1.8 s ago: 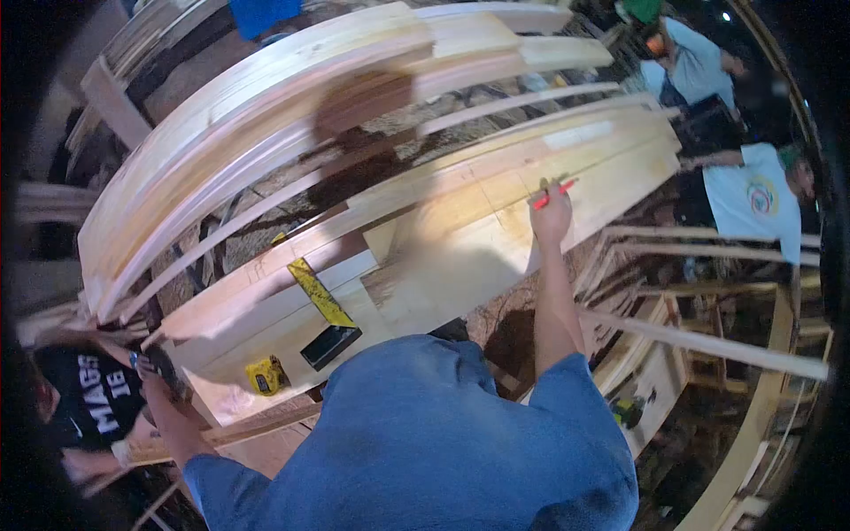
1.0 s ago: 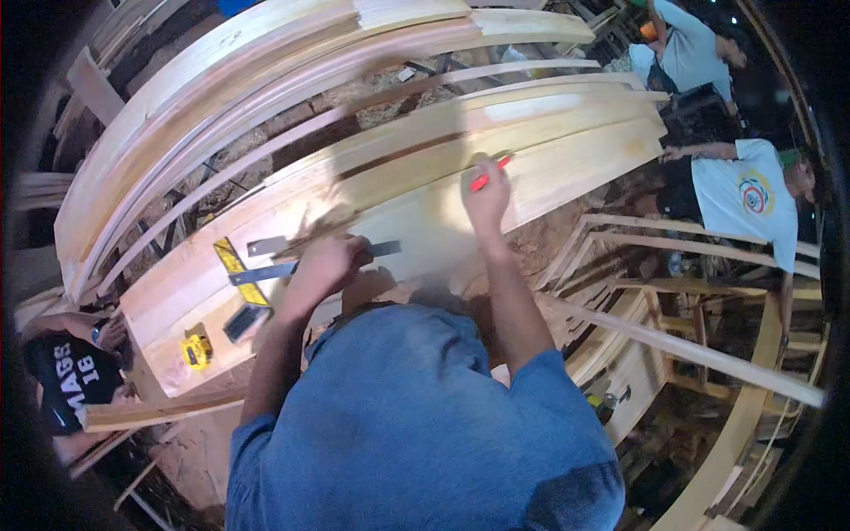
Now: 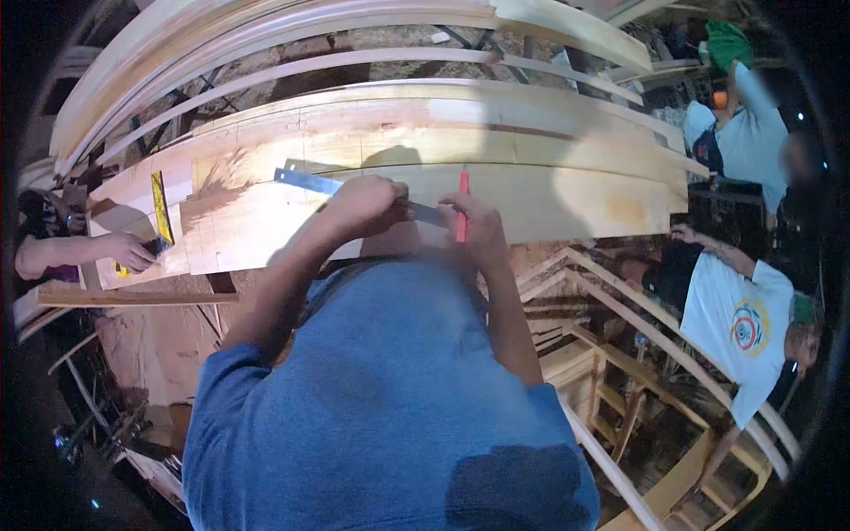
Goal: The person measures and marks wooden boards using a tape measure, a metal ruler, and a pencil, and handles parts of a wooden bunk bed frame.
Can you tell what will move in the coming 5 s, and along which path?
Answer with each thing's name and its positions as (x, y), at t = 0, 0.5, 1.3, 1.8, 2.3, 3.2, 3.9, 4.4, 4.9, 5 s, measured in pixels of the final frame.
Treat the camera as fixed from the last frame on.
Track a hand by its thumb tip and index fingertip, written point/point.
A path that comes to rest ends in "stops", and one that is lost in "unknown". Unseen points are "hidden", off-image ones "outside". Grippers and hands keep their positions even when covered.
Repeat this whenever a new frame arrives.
red carpenter pencil: (462, 204) (504, 170) (564, 103) (573, 103) stops
metal ruler: (365, 198) (425, 183) (507, 103) (513, 102) (510, 104) (500, 103) stops
left hand: (409, 215)/(394, 205) (453, 189)/(435, 178) (483, 101)/(471, 97) (489, 102)/(482, 91) (476, 104)/(454, 95) stops
right hand: (444, 208)/(447, 200) (496, 182)/(497, 177) (555, 108)/(555, 103) (558, 110)/(562, 110) stops

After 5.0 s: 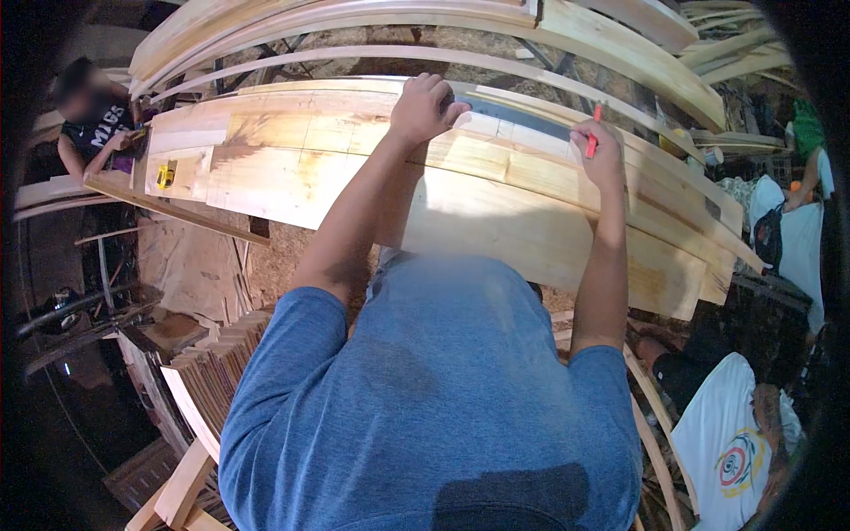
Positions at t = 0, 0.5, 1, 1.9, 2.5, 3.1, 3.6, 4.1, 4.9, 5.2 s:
left hand: (467, 109)/(447, 99) (468, 109)/(448, 100) (469, 110)/(447, 100) (469, 110)/(446, 100) (468, 110)/(447, 99) (467, 110)/(447, 99) (468, 110)/(450, 99) (467, 110)/(447, 100) (466, 114)/(455, 101) (479, 123)/(470, 104)

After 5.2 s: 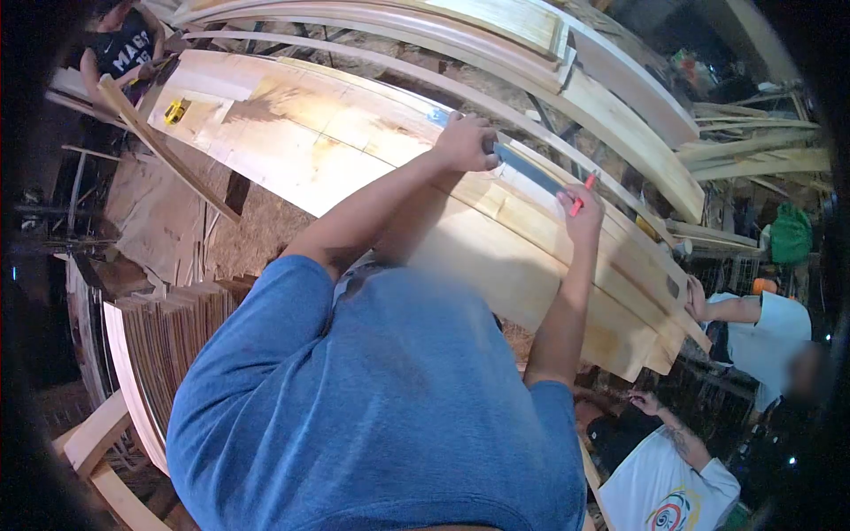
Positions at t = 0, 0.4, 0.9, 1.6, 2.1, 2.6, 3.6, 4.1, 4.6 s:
red carpenter pencil: (583, 195) (581, 194) (580, 195) (580, 195) (580, 196) (579, 195) (577, 186) (368, 144) (343, 129)
metal ruler: (505, 153) (506, 156) (505, 156) (501, 153) (501, 153) (501, 153) (272, 219) (278, 214) (278, 212)
left hand: (494, 162)/(490, 144) (499, 163)/(486, 142) (498, 165)/(485, 139) (499, 163)/(485, 141) (500, 164)/(484, 141) (499, 165)/(484, 140) (283, 211)/(272, 233) (286, 207)/(275, 225) (287, 206)/(274, 224)
right hand: (560, 195)/(567, 186) (558, 196)/(566, 187) (557, 196)/(565, 186) (557, 195)/(564, 187) (556, 195)/(563, 188) (556, 195)/(564, 187) (565, 166)/(562, 157) (357, 132)/(355, 142) (327, 134)/(325, 133)

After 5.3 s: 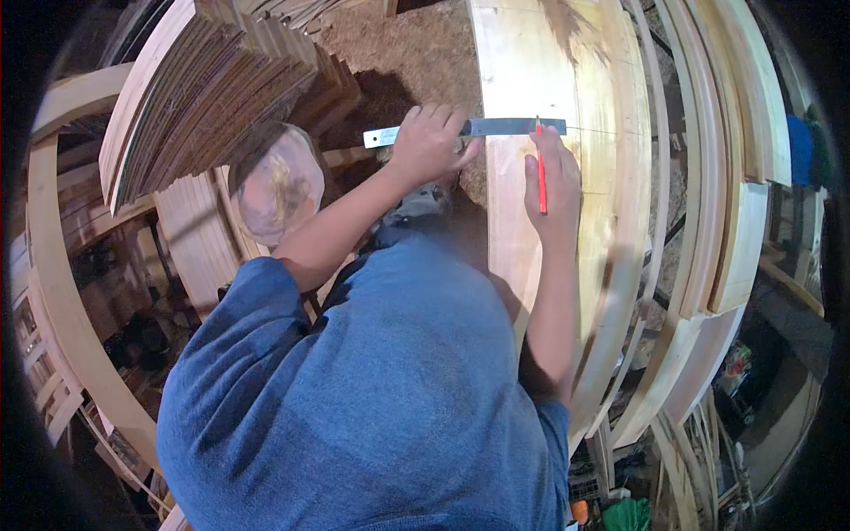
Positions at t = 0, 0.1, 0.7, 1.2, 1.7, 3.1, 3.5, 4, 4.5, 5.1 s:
red carpenter pencil: (542, 167) (541, 167) (542, 167) (596, 176) (600, 165) (599, 221) (601, 189) (605, 149) (603, 144) (602, 203)
metal ruler: (465, 129) (465, 128) (467, 126) (468, 127) (472, 126) (473, 186) (471, 160) (474, 126) (473, 128) (477, 180)
left hand: (475, 139)/(460, 123) (477, 139)/(467, 120) (481, 135)/(474, 120) (481, 135)/(474, 121) (483, 136)/(475, 118) (482, 196)/(476, 180) (481, 172)/(476, 153) (484, 139)/(472, 125) (483, 140)/(472, 125) (487, 194)/(478, 178)
right hand: (533, 158)/(537, 136) (532, 158)/(537, 136) (534, 157)/(538, 135) (584, 157)/(585, 148) (581, 144)/(584, 138) (580, 202)/(581, 196) (581, 172)/(582, 167) (582, 135)/(581, 134) (580, 133)/(580, 130) (585, 197)/(584, 194)

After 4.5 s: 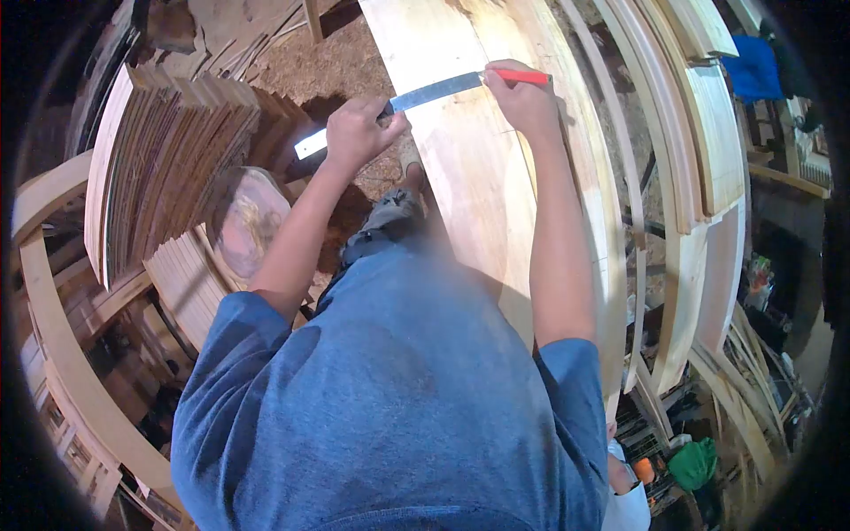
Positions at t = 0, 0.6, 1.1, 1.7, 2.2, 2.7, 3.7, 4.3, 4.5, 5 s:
red carpenter pencil: (517, 76) (533, 131) (577, 209) (581, 246) (601, 218) (605, 186) (630, 104) (612, 93) (613, 88) (573, 107)
metal ruler: (386, 108) (404, 153) (415, 155) (556, 38) (572, 28) (563, 10) outside outside outside outside
long curved wooden strip: (591, 153) (591, 153) (591, 153) (595, 186) (595, 171) (598, 149) (609, 57) (593, 61) (605, 60) (611, 59)
left hand: (399, 115)/(385, 105) (418, 163)/(404, 151) (419, 156)/(404, 150) (566, 51)/(551, 37) (586, 45)/(572, 25) (580, 30)/(569, 6) outside outside outside outside
right hand: (488, 73)/(490, 71) (512, 129)/(512, 128) (569, 183)/(584, 180) (578, 227)/(612, 234) (596, 202)/(610, 217) (602, 171)/(614, 181) (627, 86)/(647, 84) (616, 81)/(617, 82) (618, 77)/(619, 83) (584, 106)/(585, 108)

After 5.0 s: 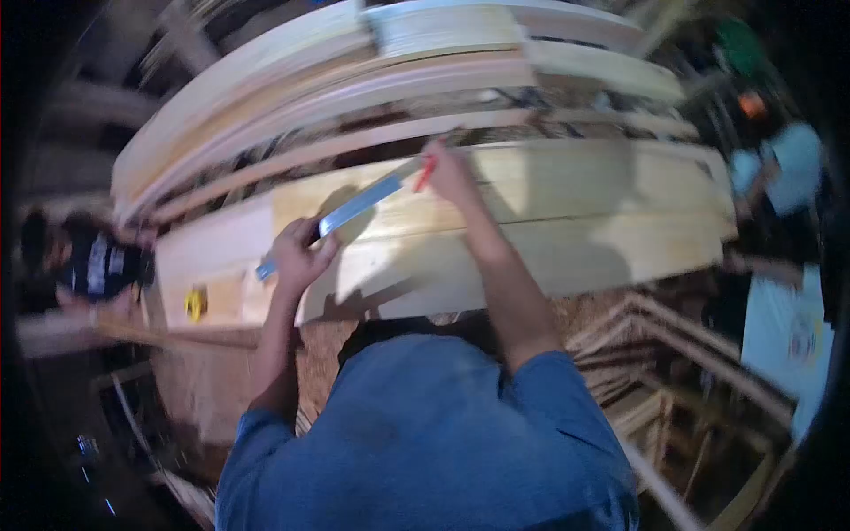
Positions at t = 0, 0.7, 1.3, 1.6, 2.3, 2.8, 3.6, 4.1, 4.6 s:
red carpenter pencil: (426, 173) (484, 270) (435, 299) (429, 278) (422, 269) (363, 276) (439, 270) (442, 273) (455, 284)
metal ruler: (328, 223) (377, 160) (421, 165) (422, 166) (419, 167) (370, 183) (420, 166) (424, 164) (332, 189)
left hand: (329, 237)/(317, 232) (368, 162)/(376, 155) (413, 168)/(416, 158) (412, 169)/(417, 159) (411, 167)/(416, 158) (359, 181)/(375, 170) (415, 167)/(414, 156) (413, 166)/(421, 158) (331, 196)/(327, 185)
right hand: (426, 163)/(428, 163) (479, 235)/(482, 229) (437, 265)/(445, 262) (432, 246)/(433, 249) (426, 234)/(426, 242) (376, 247)/(380, 248) (437, 233)/(436, 241) (441, 238)/(439, 243) (437, 249)/(435, 251)

